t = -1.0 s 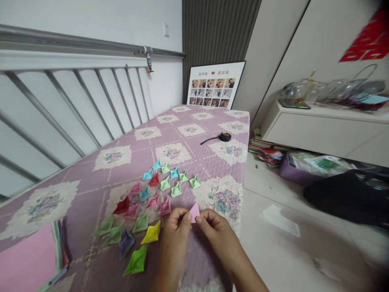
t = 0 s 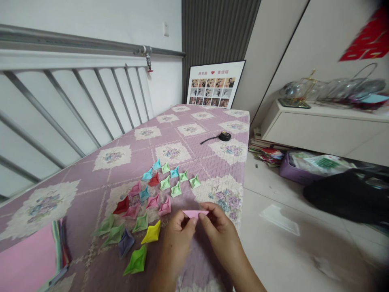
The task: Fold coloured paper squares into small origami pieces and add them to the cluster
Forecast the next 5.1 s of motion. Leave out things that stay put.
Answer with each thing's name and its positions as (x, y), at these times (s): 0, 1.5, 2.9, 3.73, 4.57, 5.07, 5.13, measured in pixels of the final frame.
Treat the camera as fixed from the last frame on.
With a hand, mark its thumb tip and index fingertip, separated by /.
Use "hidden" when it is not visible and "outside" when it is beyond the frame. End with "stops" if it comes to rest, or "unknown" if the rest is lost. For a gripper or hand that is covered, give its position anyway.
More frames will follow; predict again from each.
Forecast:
small pink origami piece: (194, 214) (191, 214) (202, 218) (202, 223) (198, 220) stops
left hand: (195, 217)/(197, 217) (195, 215)/(195, 216) (198, 221)/(201, 223) (200, 228)/(200, 234) (199, 225)/(199, 229) unknown
right hand: (201, 212)/(200, 209) (194, 227)/(187, 227) (202, 222)/(204, 227) (206, 214)/(209, 225) (204, 215)/(205, 215) (201, 219)/(203, 220) (201, 219)/(202, 221)

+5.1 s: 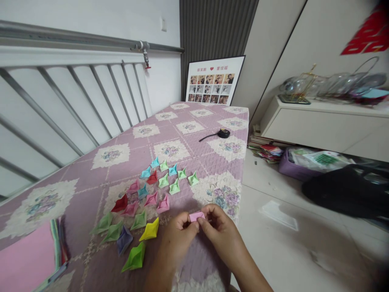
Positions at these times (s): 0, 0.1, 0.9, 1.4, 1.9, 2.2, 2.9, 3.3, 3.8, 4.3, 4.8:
right hand: (199, 216)/(201, 217) (199, 216)/(200, 217) (198, 220)/(189, 216) (201, 213)/(198, 210) (198, 213)/(200, 220) (199, 214)/(200, 221) (199, 212)/(202, 217) (199, 214)/(196, 209) (200, 214)/(195, 216) (200, 215)/(196, 223) (198, 217)/(198, 225)

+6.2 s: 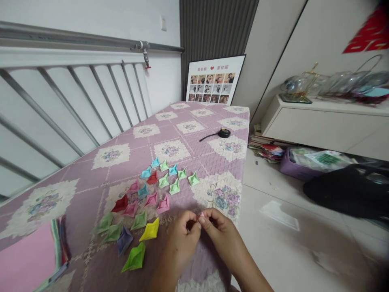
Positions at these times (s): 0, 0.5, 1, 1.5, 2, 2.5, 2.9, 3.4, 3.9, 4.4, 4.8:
small pink origami piece: (199, 217) (196, 217) (196, 221) (197, 213) (200, 218) (199, 221) (199, 225) (199, 224) (200, 214) (201, 219) (199, 218)
left hand: (198, 223)/(200, 226) (189, 216)/(191, 221) (192, 219)/(195, 224) (189, 217)/(194, 213) (191, 219)/(196, 221) (191, 221)/(196, 224) (192, 224)/(196, 225) (190, 221)/(195, 223) (187, 215)/(187, 216) (188, 221)/(192, 221) (187, 224)/(191, 220)
right hand: (199, 215)/(200, 221) (200, 217)/(202, 224) (200, 215)/(199, 221) (203, 212)/(204, 217) (208, 219)/(202, 220) (208, 224)/(204, 226) (205, 223)/(201, 225) (205, 220)/(203, 227) (211, 213)/(210, 219) (213, 216)/(209, 216) (212, 216)/(207, 216)

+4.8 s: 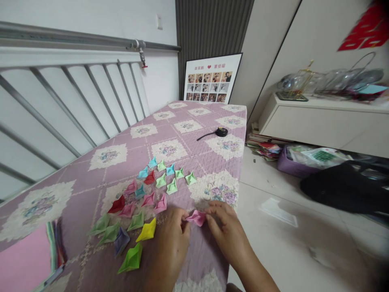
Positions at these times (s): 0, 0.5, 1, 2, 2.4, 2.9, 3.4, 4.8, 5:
small pink origami piece: (196, 217) (195, 221) (194, 220) (191, 208) (186, 196) stops
left hand: (184, 223)/(188, 219) (187, 225)/(190, 225) (185, 225)/(190, 224) (182, 219)/(185, 217) (174, 216)/(177, 216) (169, 214)/(172, 214) (169, 213)/(173, 214) (179, 225)/(187, 208) (179, 225)/(188, 208)
right hand: (209, 215)/(204, 215) (203, 220)/(197, 221) (201, 220)/(195, 220) (198, 215)/(193, 218) (192, 200)/(188, 204) (189, 198)/(185, 200) (193, 198)/(187, 199) (197, 210)/(188, 202) (197, 210)/(188, 201)

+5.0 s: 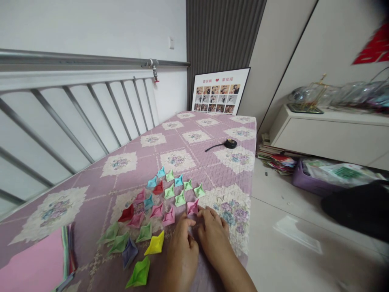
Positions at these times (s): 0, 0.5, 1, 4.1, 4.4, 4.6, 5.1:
pink paper square: (33, 263) (33, 263) (33, 263) (16, 266) outside outside outside
left hand: (186, 241)/(196, 224) (186, 240)/(195, 223) (184, 238)/(192, 226) outside/(4, 288) outside outside unknown

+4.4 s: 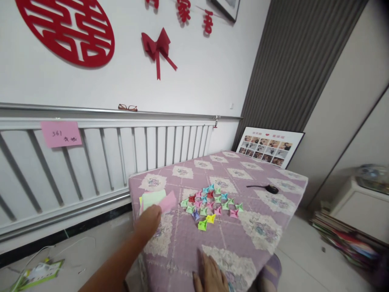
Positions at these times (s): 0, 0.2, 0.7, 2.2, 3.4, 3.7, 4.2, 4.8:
pink paper square: (167, 204) (180, 254) (180, 281) (179, 266) (179, 269) (179, 268) (179, 272) (184, 282)
left hand: (158, 213)/(159, 216) (169, 262)/(171, 267) outside/(165, 282) outside/(184, 270) outside/(164, 276) (161, 284)/(166, 275) (165, 282)/(165, 285) outside

